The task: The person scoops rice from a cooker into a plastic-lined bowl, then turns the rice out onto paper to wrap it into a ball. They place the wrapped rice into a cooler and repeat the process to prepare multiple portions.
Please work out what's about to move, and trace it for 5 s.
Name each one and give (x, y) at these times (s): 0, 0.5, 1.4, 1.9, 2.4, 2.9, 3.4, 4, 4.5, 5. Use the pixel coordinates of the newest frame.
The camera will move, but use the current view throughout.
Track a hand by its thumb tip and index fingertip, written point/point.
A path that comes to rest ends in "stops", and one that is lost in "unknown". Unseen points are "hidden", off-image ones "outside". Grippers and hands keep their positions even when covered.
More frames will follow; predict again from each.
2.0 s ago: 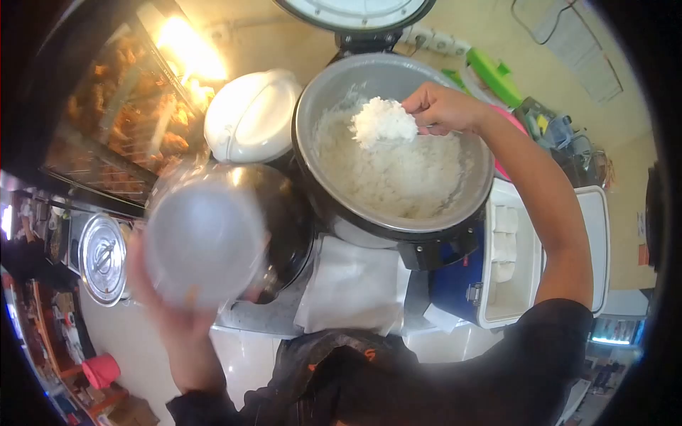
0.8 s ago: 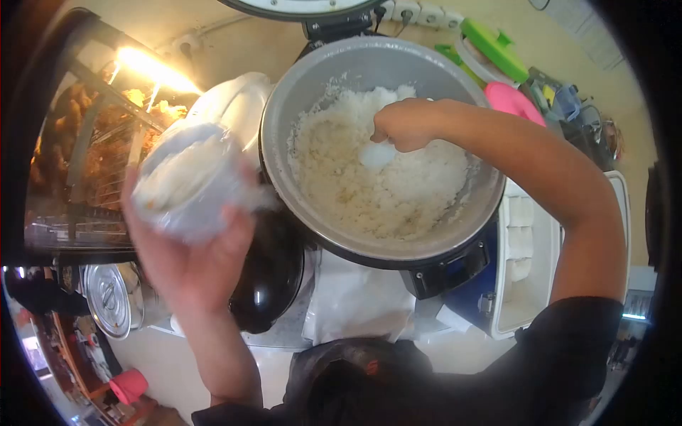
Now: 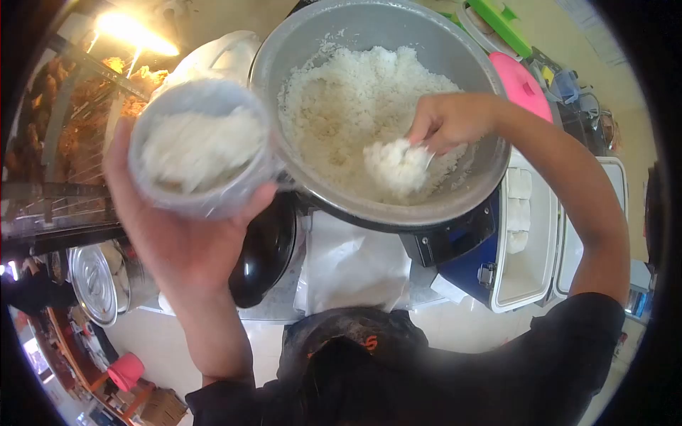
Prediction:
small plastic-lined bowl: (202, 147) (408, 94) (369, 89) (275, 82) (142, 246) (140, 271) (142, 270) (134, 276) (136, 270) (133, 267)
white rice paddle: (403, 164) (492, 28) (497, 32) (463, 124) (411, 132) (377, 139) (392, 140) (381, 145) (384, 141) (378, 153)
left hand: (120, 141)/(200, 92) (359, 44)/(425, 44) (421, 89)/(358, 60) (234, 31)/(257, 37) (88, 279)/(86, 239) (90, 291)/(84, 258) (90, 295)/(84, 263) (91, 299)/(84, 266) (89, 294)/(83, 262) (86, 284)/(81, 249)
right hand: (432, 149)/(428, 158) (546, 74)/(480, 26) (555, 124)/(524, 53) (514, 120)/(480, 103) (422, 93)/(403, 91) (409, 133)/(404, 132) (418, 127)/(415, 130) (410, 132)/(413, 138) (410, 125)/(403, 128) (417, 142)/(393, 136)

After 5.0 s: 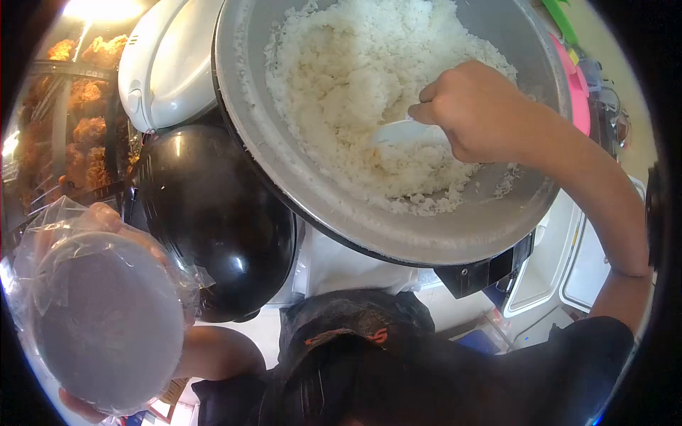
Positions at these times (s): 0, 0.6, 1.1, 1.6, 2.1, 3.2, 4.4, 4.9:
small plastic-lined bowl: (107, 317) (96, 331) (94, 334) (92, 332) (101, 347) (94, 331) (160, 417) (149, 396)
white rice paddle: (407, 134) (391, 141) (393, 138) (392, 158) (401, 124) (389, 141) hidden (507, 344)
left hand: (71, 370)/(51, 312) (61, 342)/(47, 280) (59, 329)/(46, 265) (58, 330)/(45, 263) (62, 360)/(42, 287) (60, 345)/(44, 266) outside/(89, 395) outside/(92, 371)
right hand: (462, 127)/(429, 113) (449, 140)/(442, 129) (435, 134)/(428, 124) (437, 132)/(418, 130) (441, 102)/(424, 99) (429, 114)/(409, 116) (516, 356)/(518, 352) (498, 363)/(500, 359)

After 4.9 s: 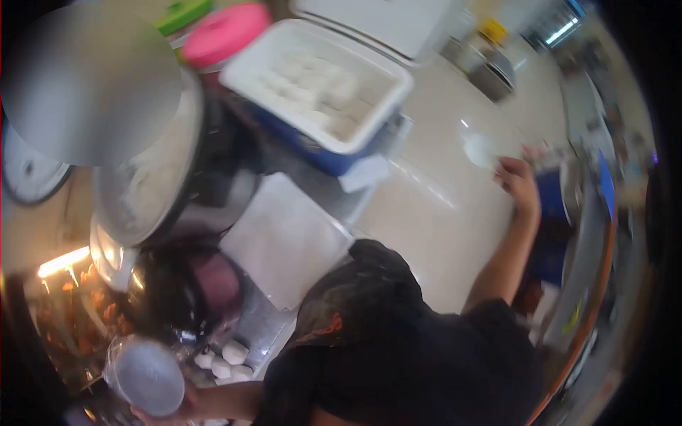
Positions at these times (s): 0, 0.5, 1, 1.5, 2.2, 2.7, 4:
small plastic-lined bowl: (147, 376) (150, 327) (140, 331) (89, 231) (110, 196) (99, 224) (88, 242)
white rice paddle: (482, 151) (136, 134) (167, 190) (147, 164) (100, 198) (89, 155) (123, 152)
portion of white rice: hidden hidden hidden (147, 167) (103, 193) (96, 221) (86, 240)
left hand: (127, 384)/(118, 366) (136, 363)/(136, 328) (130, 358)/(127, 329) (66, 238)/(80, 219) (87, 210)/(98, 184) (82, 240)/(89, 214) (71, 266)/(76, 234)
right hand: (500, 173)/(499, 168) (143, 105)/(136, 116) (168, 182)/(173, 184) (151, 138)/(154, 145) (123, 150)/(102, 180) (99, 124)/(82, 146) (118, 137)/(122, 143)

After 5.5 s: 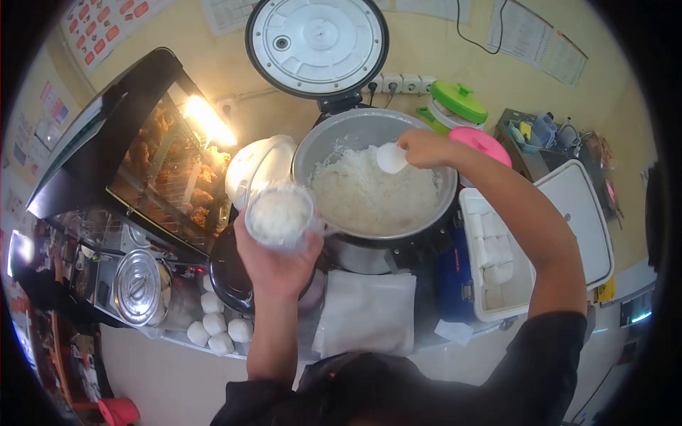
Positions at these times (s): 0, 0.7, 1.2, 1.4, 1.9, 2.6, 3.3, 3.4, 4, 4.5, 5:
small plastic-lined bowl: (280, 216) (256, 238) (270, 251) (293, 264) (314, 316) (322, 329) (305, 334) (305, 333) (337, 330) (373, 322) (369, 319)
white rice paddle: (392, 158) (341, 174) (352, 180) (320, 241) (336, 287) (347, 308) (340, 310) (341, 312) (371, 246) (391, 195) (391, 195)
portion of white rice: (280, 213) (255, 234) (265, 250) (290, 260) (311, 318) (317, 329) (297, 334) (297, 332) hidden hidden hidden
left hand: (250, 205)/(277, 186) (224, 235)/(252, 212) (236, 246)/(266, 225) (260, 255)/(289, 239) (287, 301)/(315, 292) (298, 311)/(323, 307) (281, 317)/(305, 309) (281, 317)/(306, 308) (345, 335)/(334, 313) (375, 335)/(376, 310) (371, 330)/(372, 306)
right hand: (411, 157)/(402, 153) (349, 172)/(348, 175) (354, 178)/(347, 182) (355, 283)/(310, 242) (382, 350)/(339, 312) (355, 352)/(346, 334) (331, 350)/(324, 337) (333, 352)/(320, 338) (371, 230)/(388, 218) (391, 357)/(390, 346) (393, 359)/(388, 352)

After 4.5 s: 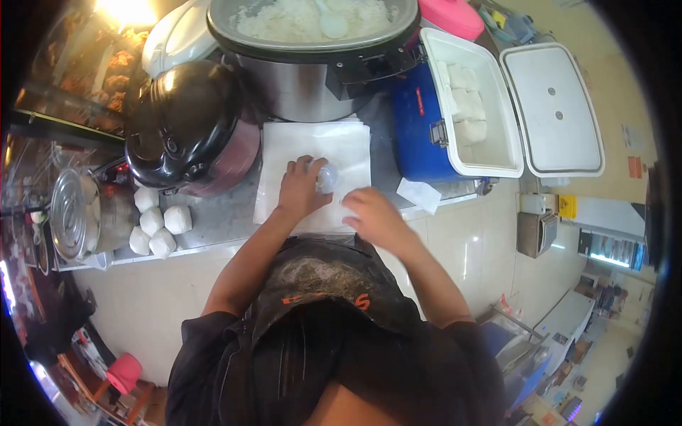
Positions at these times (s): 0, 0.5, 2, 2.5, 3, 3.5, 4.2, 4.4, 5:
small plastic-lined bowl: (323, 178) (317, 174) (229, 226) (221, 226) stops
white wrapping paper sheet: (317, 170) (317, 170) (314, 176) (313, 178) (313, 173) (315, 184) (311, 182) (311, 183) (309, 193)
left hand: (327, 195)/(325, 162) (322, 189)/(318, 157) (242, 234)/(224, 210) (305, 219)/(307, 198) (304, 208)/(309, 201) (278, 222)/(279, 215) (307, 226)/(317, 212) (310, 228)/(321, 211) (310, 228)/(324, 209)
right hand: (349, 221)/(346, 205) (353, 226)/(346, 217) (347, 215)/(342, 209) (347, 207)/(345, 200) (348, 207)/(347, 200) (363, 212)/(364, 209) (337, 160)/(336, 148) (329, 152)/(330, 139) (324, 163)/(319, 159)

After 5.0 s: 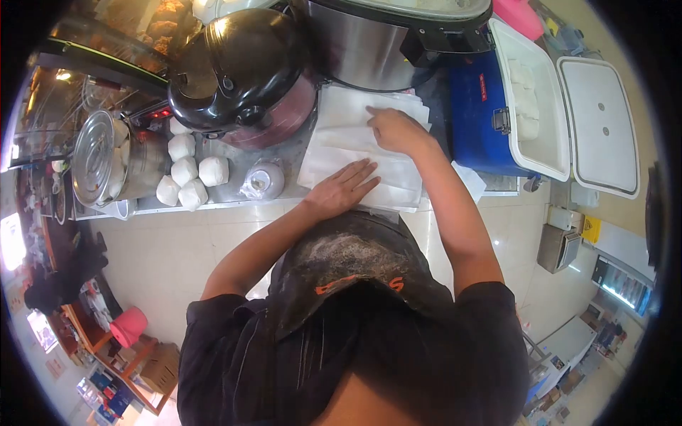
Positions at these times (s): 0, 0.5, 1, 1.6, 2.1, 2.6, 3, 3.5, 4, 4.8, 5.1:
white wrapping paper sheet: (360, 160) (362, 168) (365, 166) (368, 157) (368, 164) (370, 173) (403, 179) (391, 190) (395, 186) (535, 120) (517, 118)
left hand: (359, 194)/(377, 177) (363, 200)/(373, 185) (344, 174)/(347, 163) (350, 153)/(348, 144) (344, 176)/(347, 171) (362, 158)/(365, 156) (372, 162)/(376, 159) (392, 213)/(387, 167) (389, 207)/(391, 167) (405, 182)/(400, 149) (391, 187)/(384, 157)
right hand: (381, 131)/(376, 126) (379, 193)/(374, 167) (395, 188)/(391, 170) (389, 155)/(390, 145) (388, 183)/(387, 172) (383, 192)/(386, 168) (388, 200)/(416, 144) (393, 214)/(395, 158) (402, 207)/(401, 154) (537, 126)/(546, 110) (515, 130)/(522, 105)

